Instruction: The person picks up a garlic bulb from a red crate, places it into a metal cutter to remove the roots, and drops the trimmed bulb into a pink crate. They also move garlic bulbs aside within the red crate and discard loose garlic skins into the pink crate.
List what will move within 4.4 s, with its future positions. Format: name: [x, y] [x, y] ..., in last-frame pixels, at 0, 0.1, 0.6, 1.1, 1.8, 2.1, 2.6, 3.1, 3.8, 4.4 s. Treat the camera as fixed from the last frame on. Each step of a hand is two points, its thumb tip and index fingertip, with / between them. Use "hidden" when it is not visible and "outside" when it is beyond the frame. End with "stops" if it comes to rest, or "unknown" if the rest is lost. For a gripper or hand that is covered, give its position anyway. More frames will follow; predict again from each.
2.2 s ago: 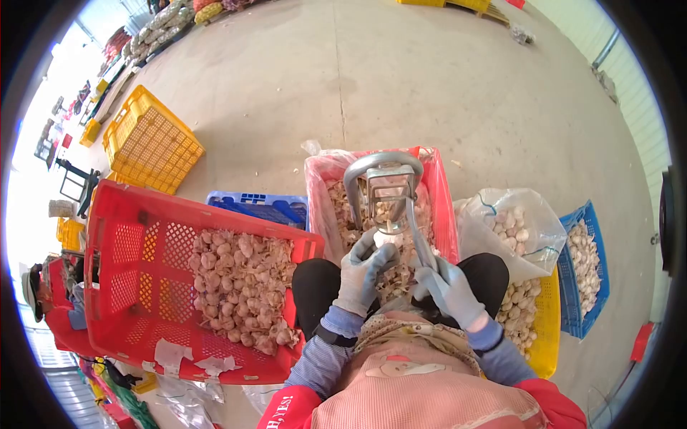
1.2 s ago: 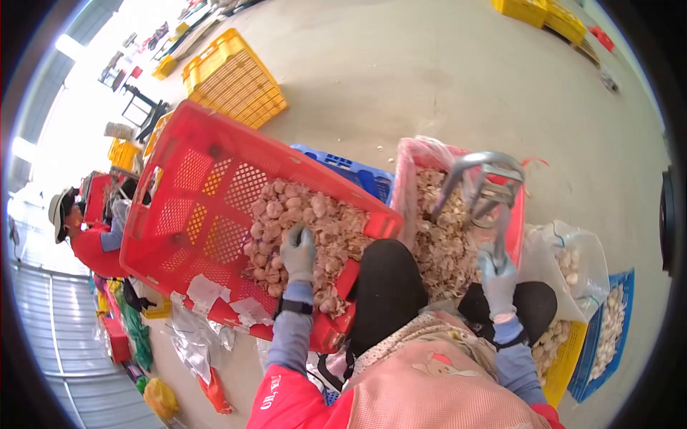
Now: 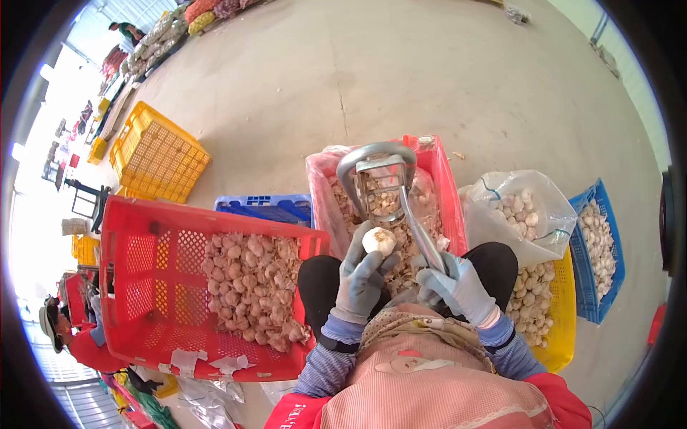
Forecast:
metal cutter lever: [425, 245] [424, 242] [425, 244] [419, 243] [422, 240] [422, 240] [428, 218] [422, 235] [423, 240] [423, 251]
garlic bulb: [379, 241] [384, 238] [387, 234] [386, 231] [483, 241] hidden hidden hidden hidden hidden
garlic bulb: hidden hidden hidden hidden hidden hidden hidden [304, 263] [388, 233] [388, 263]
left hand: [374, 255]/[369, 225] [379, 250]/[374, 222] [387, 244]/[379, 222] [384, 240]/[378, 220] [353, 266]/[365, 265] [239, 281]/[242, 277] [240, 248]/[228, 252] [309, 273]/[289, 244] [393, 242]/[388, 226] [387, 260]/[393, 254]
right hand: [422, 275]/[420, 269] [421, 276]/[420, 269] [422, 275]/[421, 266] [414, 264]/[423, 250] [493, 254]/[485, 245] [511, 217]/[518, 197] [408, 242]/[415, 226] [412, 256]/[412, 247] [420, 270]/[416, 264] [417, 279]/[426, 251]

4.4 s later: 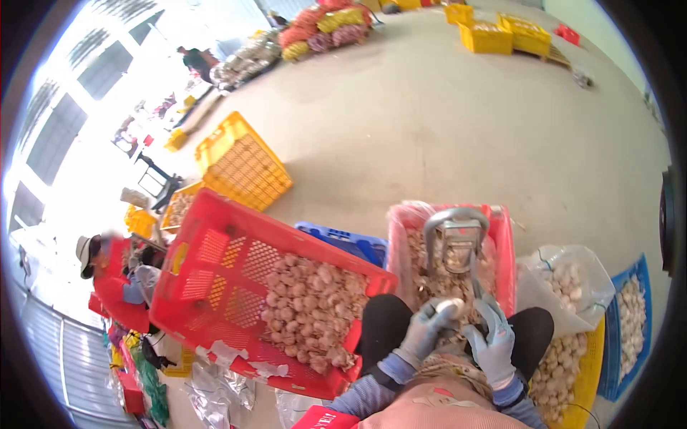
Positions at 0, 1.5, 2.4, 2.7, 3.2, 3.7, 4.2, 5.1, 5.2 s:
metal cutter lever: [482, 301] [490, 301] [484, 298] [484, 298] [484, 298] [484, 298] [484, 298] [483, 282] [484, 281]
garlic bulb: [450, 309] [449, 286] [497, 322] [489, 331] [473, 330] [473, 354] [576, 293] hidden hidden
left hand: [451, 306]/[454, 303] [450, 291]/[446, 278] [476, 322]/[482, 323] [474, 326]/[483, 320] [474, 335]/[475, 320] [469, 339]/[474, 338] [466, 355]/[469, 335] [307, 287]/[297, 280] [317, 291]/[306, 282]
right hand: [471, 325]/[484, 302] [493, 311]/[478, 309] [498, 334]/[497, 315] [488, 346]/[497, 315] [476, 361]/[484, 322] [479, 367]/[482, 343] [575, 305]/[579, 292] [468, 286]/[470, 280] [468, 286]/[469, 280]

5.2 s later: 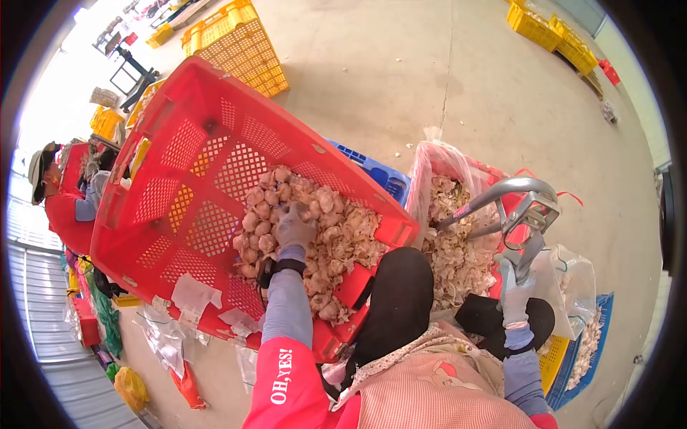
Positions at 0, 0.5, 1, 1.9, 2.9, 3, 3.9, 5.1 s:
metal cutter lever: [524, 264] [521, 266] [535, 282] [532, 282] [513, 270] [523, 273] [526, 282] [526, 282]
garlic bulb: hidden [415, 253] [497, 260] [502, 298] [503, 256] [504, 261] [513, 324] hidden
left hand: [313, 221]/[300, 207] [421, 271]/[396, 223] [507, 268]/[479, 223] [498, 310]/[499, 275] [502, 266]/[497, 245] [502, 272]/[499, 250] [512, 339]/[514, 308] [307, 256]/[302, 241]
right hand: [503, 263]/[504, 256] [506, 275]/[507, 262] [529, 298]/[518, 287] [525, 300]/[542, 281] [503, 286]/[511, 277] [512, 288]/[522, 274] [528, 314]/[508, 319] [548, 312]/[542, 305]

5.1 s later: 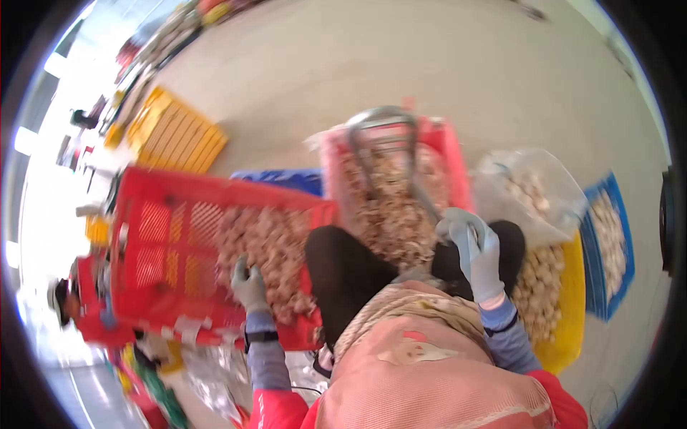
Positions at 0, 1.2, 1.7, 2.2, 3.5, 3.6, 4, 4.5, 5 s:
metal cutter lever: [427, 204] [441, 184] [440, 182] [444, 183] [424, 206] [424, 206] [424, 206] [424, 206] [429, 210]
garlic bulb: hidden hidden hidden hidden [446, 268] [505, 279] hidden hidden hidden
garlic bulb: hidden hidden hidden hidden [413, 294] [416, 299] [425, 274] [394, 239] [393, 199]
left hand: [253, 263]/[247, 254] [266, 220]/[258, 217] [288, 248]/[273, 246] [238, 232]/[221, 228] [432, 292]/[423, 246] [427, 283]/[420, 249] [409, 263]/[422, 244] [401, 252]/[389, 219] [404, 207]/[389, 187]
right hand: [458, 223]/[454, 218] [416, 197]/[416, 191] [415, 198]/[415, 190] [413, 195]/[417, 188] [444, 283]/[449, 249] [496, 291]/[506, 259] [447, 289]/[451, 262] [435, 220]/[446, 202] [428, 230]/[425, 232]

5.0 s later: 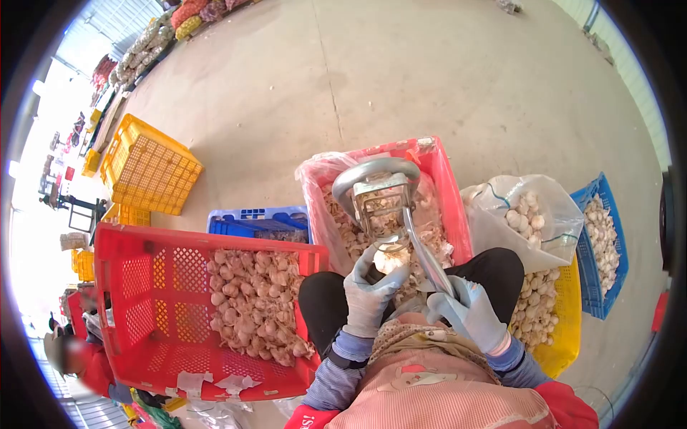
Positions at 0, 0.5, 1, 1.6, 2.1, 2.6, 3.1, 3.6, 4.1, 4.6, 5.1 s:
metal cutter lever: [429, 264] [428, 263] [427, 257] [427, 257] [431, 263] [418, 241] [423, 233] [452, 226] [458, 222] [449, 212] [422, 228]
garlic bulb: [391, 258] [390, 252] [417, 305] [401, 298] [383, 269] [426, 280] hidden hidden hidden hidden hidden
left hand: [403, 269]/[385, 242] [398, 259]/[388, 245] [411, 309]/[412, 295] [407, 316]/[401, 288] [396, 280]/[380, 258] [438, 294]/[429, 264] [297, 276]/[289, 260] [222, 274]/[203, 263] [237, 283]/[218, 269] [255, 298]/[239, 287] [274, 319]/[252, 313]
right hand: [432, 298]/[427, 293] [426, 292]/[434, 277] [427, 316]/[418, 295] [421, 317]/[423, 312] [427, 279]/[421, 276] [412, 261]/[418, 249] [410, 254]/[414, 253] [420, 249]/[418, 238] [426, 246]/[423, 253] [428, 244]/[428, 232] [408, 257]/[420, 240]

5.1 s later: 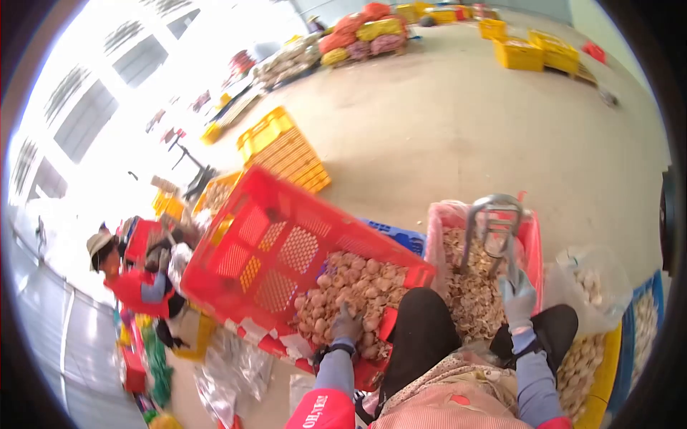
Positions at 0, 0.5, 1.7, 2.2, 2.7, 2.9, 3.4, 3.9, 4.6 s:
metal cutter lever: [512, 268] [511, 277] [509, 284] [506, 283] [506, 283] [506, 283] [506, 283] [515, 287] [517, 280]
garlic bulb: hidden [369, 297] [478, 261] [497, 317] [505, 325] [502, 321] [491, 289] [491, 267] [489, 283]
garlic bulb: hidden hidden hidden hidden [480, 345] [479, 344] [481, 314] [486, 289] [480, 307]
left hand: [362, 314]/[343, 303] [380, 305]/[376, 295] [487, 269]/[481, 255] [493, 335]/[498, 298] [492, 321]/[496, 311] [494, 327]/[496, 305] [492, 299]/[490, 275] [493, 272]/[491, 263] [491, 287]/[493, 283]
right hand: [501, 278]/[511, 269] [506, 290]/[514, 286] [506, 300]/[516, 295] [509, 318]/[498, 312] [508, 337]/[514, 315] [497, 336]/[511, 312] [517, 280]/[529, 267] [515, 292]/[510, 295] [511, 299]/[522, 272]

